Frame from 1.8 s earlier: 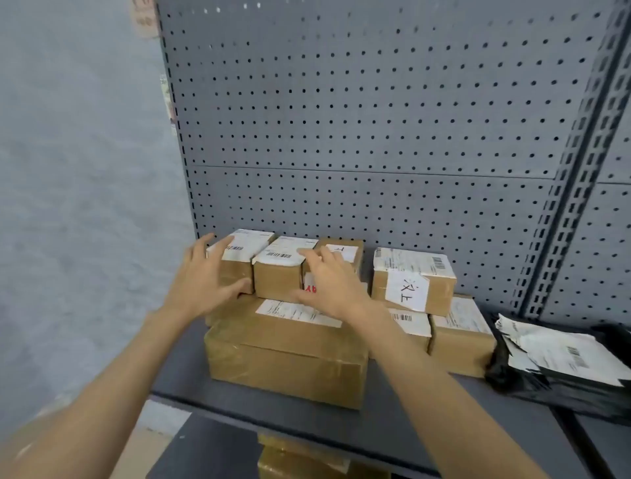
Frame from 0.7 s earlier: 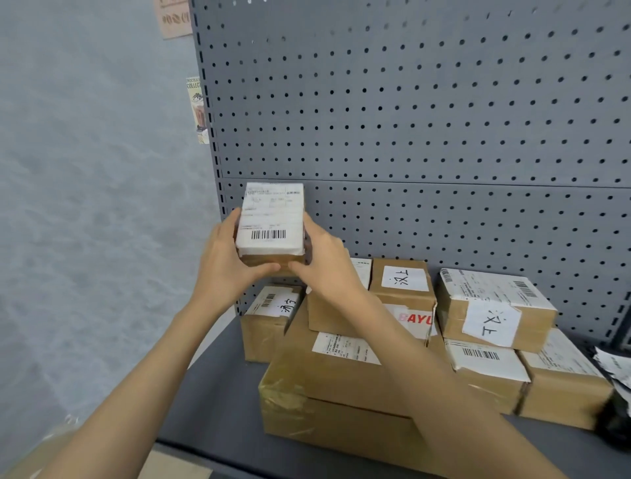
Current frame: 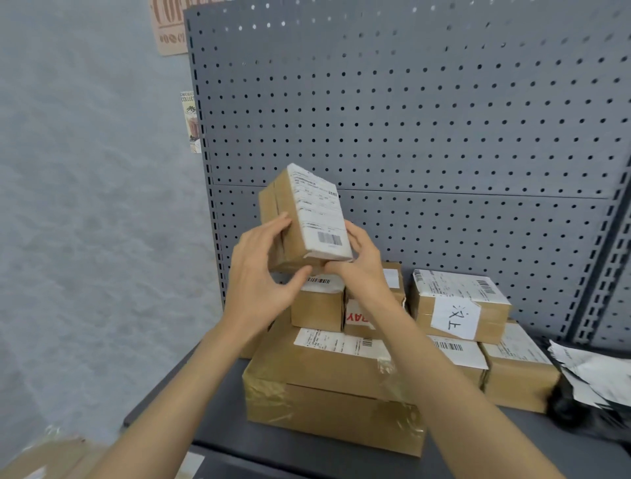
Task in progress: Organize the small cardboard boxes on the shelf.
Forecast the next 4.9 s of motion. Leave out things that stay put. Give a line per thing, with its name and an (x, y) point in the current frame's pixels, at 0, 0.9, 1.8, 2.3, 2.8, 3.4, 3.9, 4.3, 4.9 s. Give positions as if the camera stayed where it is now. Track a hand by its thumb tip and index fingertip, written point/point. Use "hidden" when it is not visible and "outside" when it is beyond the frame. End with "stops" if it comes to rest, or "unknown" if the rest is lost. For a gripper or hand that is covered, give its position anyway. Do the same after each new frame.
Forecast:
small cardboard box with white labels: (304, 217) (280, 213) (253, 211) (243, 276) (262, 278) (265, 274) (261, 278) (264, 281) (273, 283)
small cardboard box with white labels: (252, 346) (252, 346) (252, 346) (252, 346) (252, 346) (246, 329) (207, 286) (202, 262) (241, 237)
left hand: (312, 265)/(290, 216) (272, 222)/(244, 196) (228, 213)/(223, 205) (270, 289)/(214, 265) (271, 322)/(248, 277) (262, 329)/(250, 304) (220, 303)/(196, 264) (224, 295)/(188, 248) (243, 294)/(258, 243)
right hand: (324, 270)/(336, 222) (291, 257)/(288, 193) (310, 260)/(314, 224) (289, 298)/(280, 261) (262, 311)/(236, 268) (268, 297)/(241, 269) (264, 298)/(240, 270) (275, 305)/(243, 270) (272, 302)/(263, 266)

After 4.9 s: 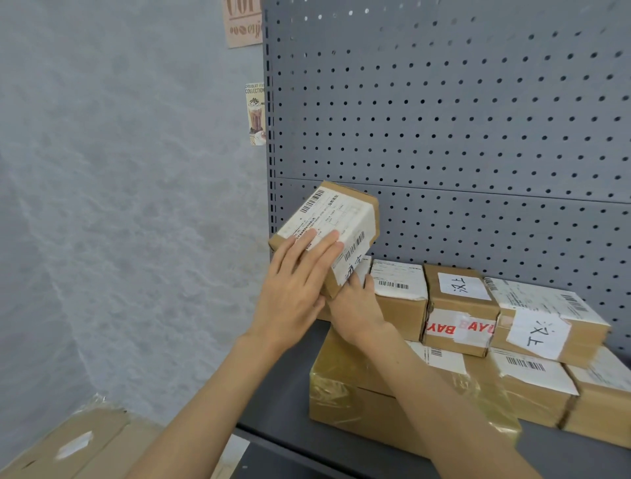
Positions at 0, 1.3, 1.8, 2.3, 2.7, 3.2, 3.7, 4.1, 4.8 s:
small cardboard box with white labels: (347, 281) (329, 277) (306, 304) (301, 324) (320, 333) stops
small cardboard box with white labels: (326, 233) (293, 213) (265, 226) (306, 256) (324, 279) (356, 293) stops
small cardboard box with white labels: (399, 297) (399, 297) (399, 297) (399, 297) (399, 297) (405, 297) (393, 305) (385, 308) (422, 245)
left hand: (312, 290)/(336, 239) (276, 218)/(265, 220) (288, 257)/(249, 217) (315, 299)/(303, 246) (333, 318)/(335, 265) (391, 324)/(382, 270) (380, 323)/(360, 273) (382, 331)/(369, 293) (397, 267)/(380, 228)
right hand: (334, 300)/(326, 263) (331, 321)/(300, 273) (298, 338)/(284, 304) (317, 330)/(314, 298) (358, 303)/(361, 262) (409, 321)/(420, 273) (400, 311)/(390, 280) (397, 328)/(403, 275) (424, 267)/(430, 242)

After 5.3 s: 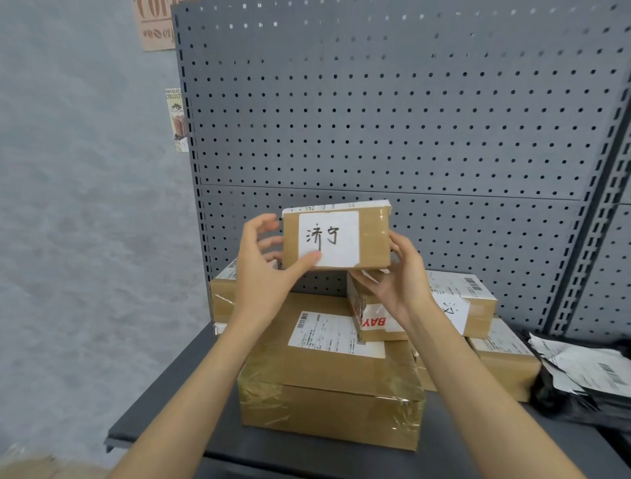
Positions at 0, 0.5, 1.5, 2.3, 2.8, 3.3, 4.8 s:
small cardboard box with white labels: (336, 236) (349, 234) (295, 242) (294, 290) stops
small cardboard box with red-lettered tape: (375, 308) (375, 308) (375, 308) (375, 308) (387, 301) (374, 282) (329, 246)
left hand: (316, 252)/(282, 214) (337, 237)/(298, 187) (302, 259)/(279, 220) (308, 308)/(273, 249) (413, 337)/(360, 268) (383, 302)/(357, 255) (298, 237)/(317, 227)
right hand: (383, 237)/(369, 233) (401, 232)/(366, 236) (330, 233)/(326, 232) (329, 271)/(320, 264) (417, 272)/(424, 260) (403, 266)/(389, 266) (353, 270)/(380, 238)

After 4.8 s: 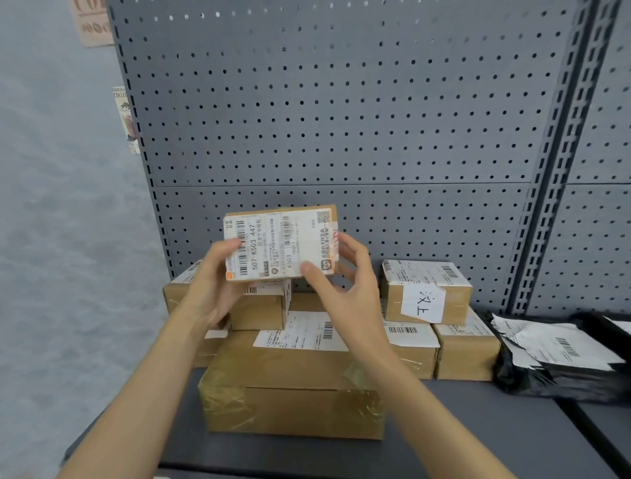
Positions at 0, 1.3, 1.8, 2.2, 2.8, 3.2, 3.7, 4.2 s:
small cardboard box with white labels: (260, 304) (260, 304) (260, 304) (260, 304) (260, 304) (260, 304) (265, 290) (205, 230)
small cardboard box with red-lettered tape: (281, 243) (328, 284) stops
left hand: (248, 236)/(271, 224) (312, 286)/(302, 250) (270, 298)/(266, 291) (250, 339)/(236, 333) (271, 348)/(228, 343) (285, 335)/(213, 304) (291, 298)/(240, 278) (215, 240)/(166, 216)
right hand: (304, 267)/(331, 232) (360, 295)/(362, 277) (360, 316)/(363, 307) (359, 344)/(364, 322) (351, 352)/(369, 345) (347, 355)/(360, 366) (353, 356)/(364, 365) (352, 357)/(357, 365)

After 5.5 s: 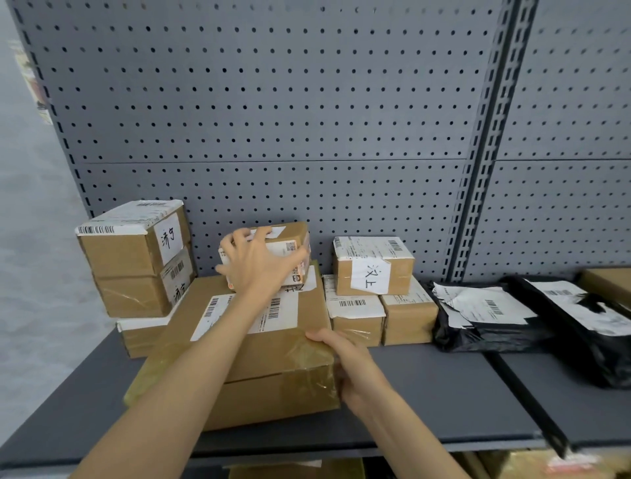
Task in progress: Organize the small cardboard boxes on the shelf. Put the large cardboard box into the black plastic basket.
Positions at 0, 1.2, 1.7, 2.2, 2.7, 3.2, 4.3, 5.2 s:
small cardboard box with red-lettered tape: (268, 256) (234, 190) (241, 253) (248, 316) (263, 322) hidden hidden hidden
large flat taped cardboard box: (246, 346) (329, 280) (361, 255) (340, 241) (356, 215) (358, 221) hidden hidden
left hand: (304, 244)/(270, 229) (251, 176)/(209, 158) (240, 281)/(233, 260) (321, 317)/(297, 289) (358, 277)/(261, 233) (292, 285)/(274, 232) unknown
right hand: (301, 332)/(313, 331) (409, 296)/(410, 274) (442, 276)/(438, 261) (421, 283)/(437, 255) (384, 310)/(455, 263) (476, 282)/(477, 260) unknown

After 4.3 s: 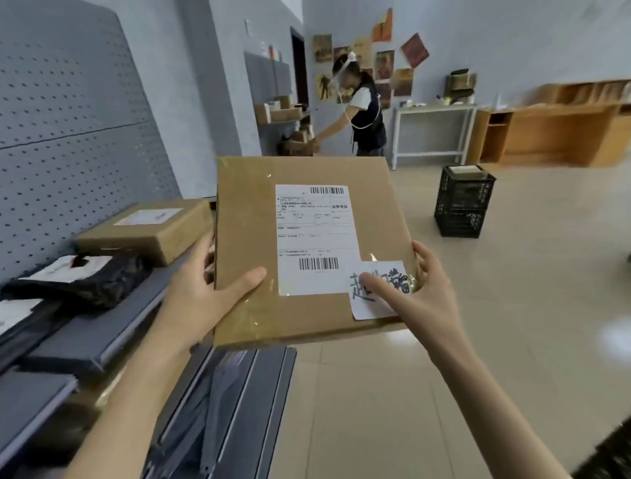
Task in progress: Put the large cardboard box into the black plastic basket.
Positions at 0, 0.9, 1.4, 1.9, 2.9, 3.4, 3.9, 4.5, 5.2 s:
large flat taped cardboard box: (314, 247) outside outside outside outside outside outside stops
left hand: (266, 267)/(235, 220) outside outside outside outside outside outside outside outside
right hand: (362, 279)/(406, 234) outside outside outside outside outside outside outside outside

